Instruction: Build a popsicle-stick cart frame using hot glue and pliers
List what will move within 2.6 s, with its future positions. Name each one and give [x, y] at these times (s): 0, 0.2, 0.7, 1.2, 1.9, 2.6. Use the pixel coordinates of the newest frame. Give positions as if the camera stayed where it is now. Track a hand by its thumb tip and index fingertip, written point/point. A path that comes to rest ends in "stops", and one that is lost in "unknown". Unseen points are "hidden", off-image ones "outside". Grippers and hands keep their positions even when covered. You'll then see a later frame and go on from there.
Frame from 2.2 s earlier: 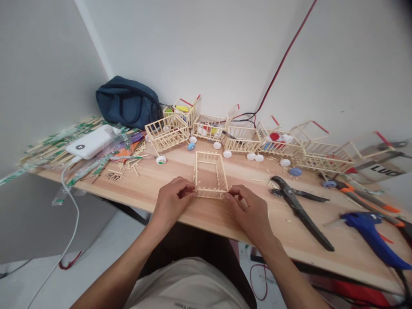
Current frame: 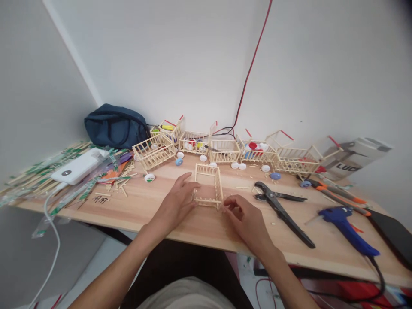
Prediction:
small ladder-like wooden stick panel: [207, 203] [208, 203] [208, 207] [216, 221] [232, 233] [230, 230]
blue hot glue gun: [344, 226] [344, 226] [344, 226] [344, 226] [344, 226] outside
left hand: [192, 201]/[200, 188] [200, 202]/[204, 186] [203, 198]/[205, 203] [208, 211]/[211, 213] [235, 226]/[232, 228] [235, 223]/[228, 225]
right hand: [225, 207]/[225, 206] [225, 206]/[226, 203] [223, 207]/[223, 207] [235, 218]/[232, 218] [329, 219]/[325, 215] [386, 228]/[379, 230]

